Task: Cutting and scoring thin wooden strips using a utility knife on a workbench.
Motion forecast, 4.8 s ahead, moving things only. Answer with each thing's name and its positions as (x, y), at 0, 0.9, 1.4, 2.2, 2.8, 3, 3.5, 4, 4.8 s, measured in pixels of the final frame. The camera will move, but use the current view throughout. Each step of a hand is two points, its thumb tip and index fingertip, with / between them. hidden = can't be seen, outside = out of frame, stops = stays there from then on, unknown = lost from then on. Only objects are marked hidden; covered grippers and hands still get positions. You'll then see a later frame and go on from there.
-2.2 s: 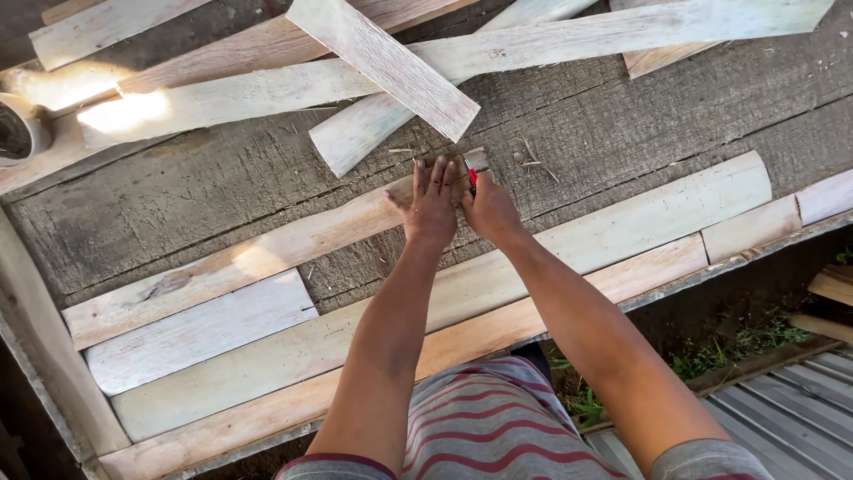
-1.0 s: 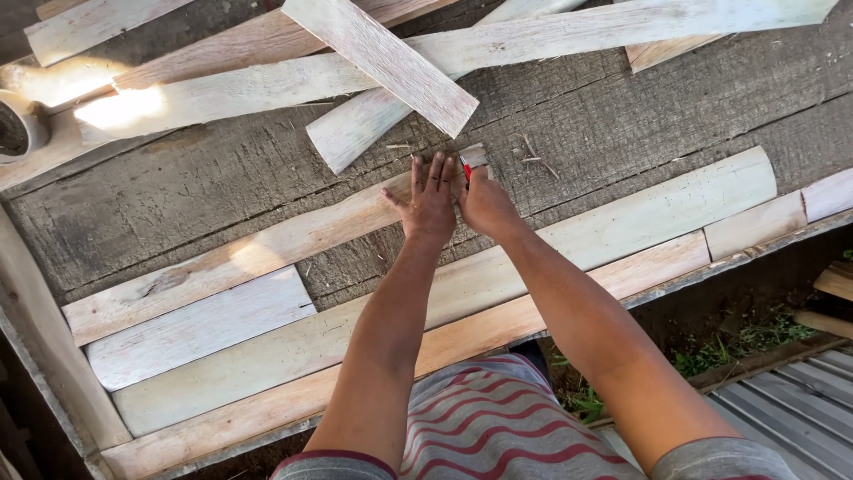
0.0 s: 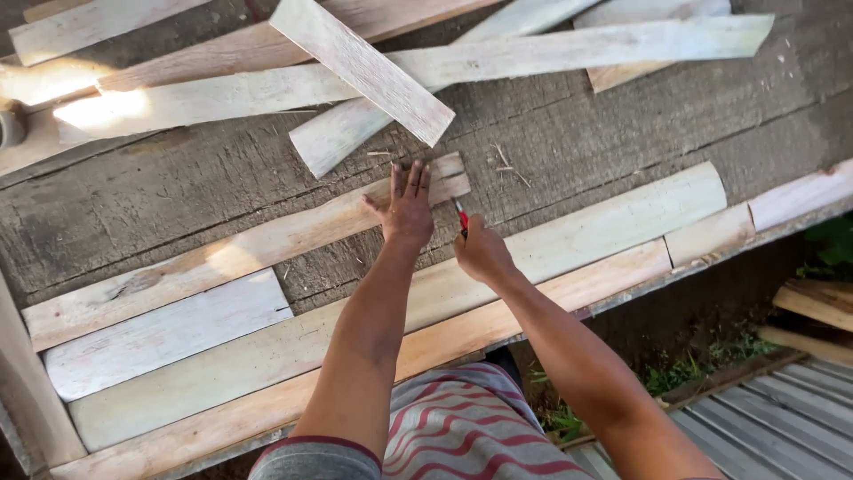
red utility knife: (462, 220) (444, 178) (445, 179) (449, 186) (458, 215) (460, 222) (449, 179) (445, 177) (452, 203)
right hand: (453, 237)/(467, 234) (437, 193)/(449, 191) (437, 192)/(450, 189) (441, 207)/(455, 202) (450, 236)/(462, 226) (448, 248)/(461, 240) (446, 194)/(453, 191) (439, 193)/(451, 189) (444, 222)/(454, 219)

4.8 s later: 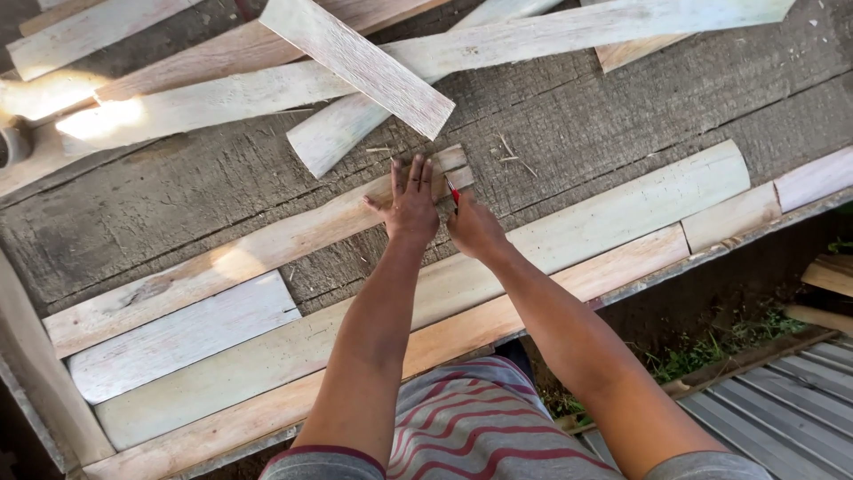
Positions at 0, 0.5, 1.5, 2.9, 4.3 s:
red utility knife: (454, 197) (463, 210) (453, 175) (460, 200) (462, 197)
right hand: (447, 218)/(457, 214) (458, 232)/(468, 219) (448, 191)/(459, 186) (452, 223)/(465, 216) (456, 215)/(465, 211)

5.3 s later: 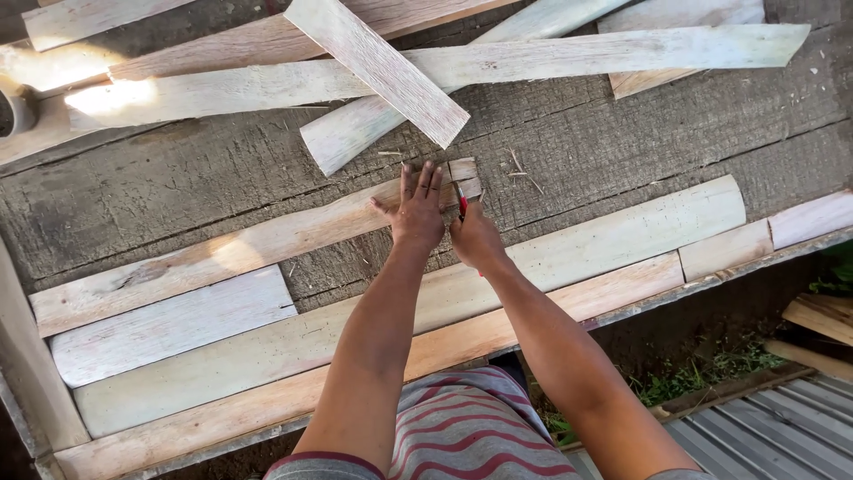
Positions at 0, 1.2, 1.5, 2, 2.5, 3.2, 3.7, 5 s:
red utility knife: (462, 205) (463, 201) (463, 205) (468, 227) (469, 204) (465, 203) (466, 205) (465, 221)
right hand: (453, 221)/(466, 217) (456, 220)/(468, 216) (453, 228)/(465, 225) (459, 246)/(473, 236) (463, 218)/(476, 217) (458, 219)/(470, 216) (456, 223)/(469, 220) (455, 242)/(466, 234)

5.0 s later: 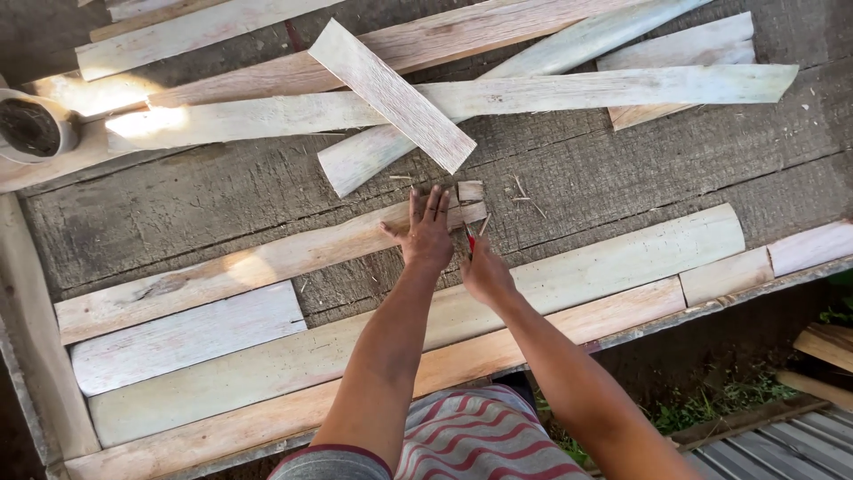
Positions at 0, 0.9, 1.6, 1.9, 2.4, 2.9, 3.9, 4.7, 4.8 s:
red utility knife: (472, 244) (501, 208) (497, 192) (495, 190) (494, 190) (541, 200) (468, 215) (477, 237) (494, 222)
small square wood offcut: (473, 212) (473, 213) (471, 213) (471, 211) (472, 210) (513, 193) stops
left hand: (445, 231)/(446, 195) (450, 233)/(442, 195) (453, 221)/(444, 189) (452, 217)/(444, 187) (457, 212)/(443, 183) (453, 215)/(447, 185) (454, 228)/(449, 189) stops
right hand: (462, 264)/(472, 256) (482, 210)/(491, 209) (470, 213)/(487, 208) (469, 211)/(486, 207) (472, 209)/(487, 206) (520, 189)/(530, 192) (457, 220)/(468, 227) (465, 246)/(477, 253) (469, 231)/(491, 234)

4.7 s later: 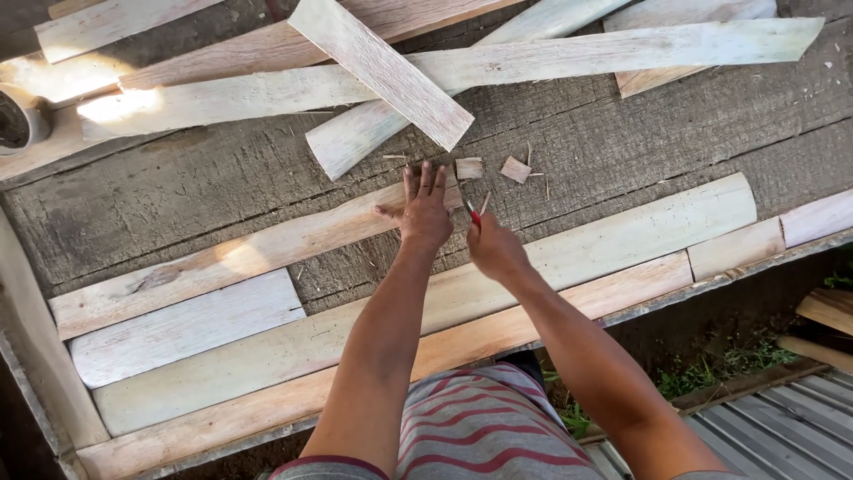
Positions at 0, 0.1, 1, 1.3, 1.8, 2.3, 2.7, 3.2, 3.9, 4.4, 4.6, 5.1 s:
red utility knife: (475, 219) (491, 202) (535, 152) (528, 149) (540, 207) (494, 223) (453, 190) (479, 178) (520, 157) outside outside (502, 89)
small square wood offcut: (516, 169) (516, 169) (520, 155) (517, 159) (522, 199) (473, 230) (435, 202) (457, 176) (489, 146) outside outside outside
small square wood offcut: (469, 168) (469, 168) (478, 170) (492, 203) (507, 208) (468, 231) (433, 202) (451, 181) (489, 151) outside outside outside
left hand: (452, 210)/(442, 169) (452, 209)/(440, 169) (476, 179)/(477, 171) (492, 217)/(483, 200) (494, 215)/(491, 206) (459, 206)/(476, 217) (420, 183)/(432, 193) (408, 163)/(445, 153) (424, 148)/(473, 139) (382, 11)/(403, 5) outside (407, 167)/(396, 141)
right hand: (462, 229)/(475, 235) (466, 213)/(488, 215) (513, 161)/(530, 157) (506, 170)/(520, 170) (515, 194)/(516, 193) (459, 230)/(466, 219) (415, 212)/(431, 194) (451, 180)/(456, 167) (484, 151)/(493, 149) outside outside (480, 101)/(486, 95)

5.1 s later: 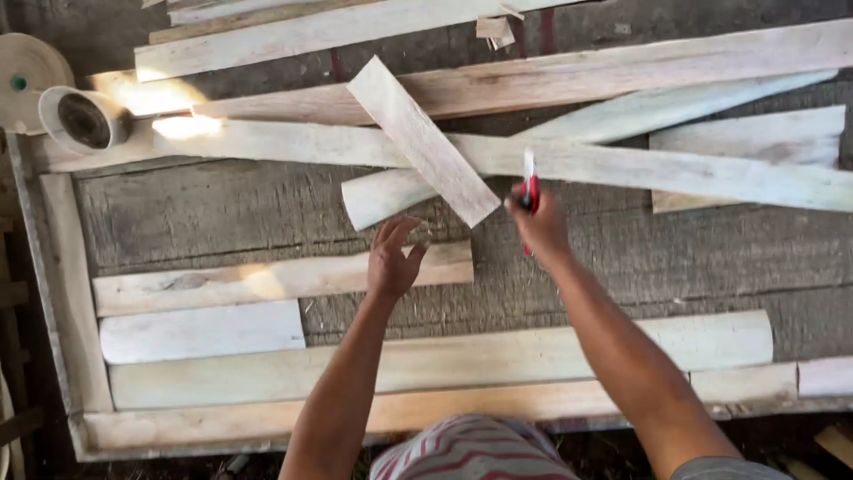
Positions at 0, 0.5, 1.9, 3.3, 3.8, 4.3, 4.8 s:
red utility knife: (530, 196) (484, 267) (347, 275) (502, 230) (504, 231) (525, 248) (492, 231)
long tan wood strip with a dark knot: (283, 279) (289, 279) (263, 283) (277, 280) stops
short whitish wood strip with reddish grain: (424, 140) (424, 140) (424, 140) (433, 138) (435, 149) (423, 211) (390, 225)
curved pale greenish wood strip: (566, 133) (566, 133) (566, 133) (566, 133) (561, 142) (599, 157) (571, 168)
left hand: (426, 245)/(420, 221) (378, 311)/(355, 278) (202, 313)/(175, 273) (347, 214)/(331, 201) (377, 209)/(367, 201) (410, 219)/(413, 230) (306, 226)/(303, 220)
right hand: (506, 203)/(514, 196) (465, 275)/(479, 270) (346, 298)/(339, 257) (483, 217)/(505, 216) (487, 218)/(497, 222) (504, 247)/(517, 244) (473, 234)/(478, 230)

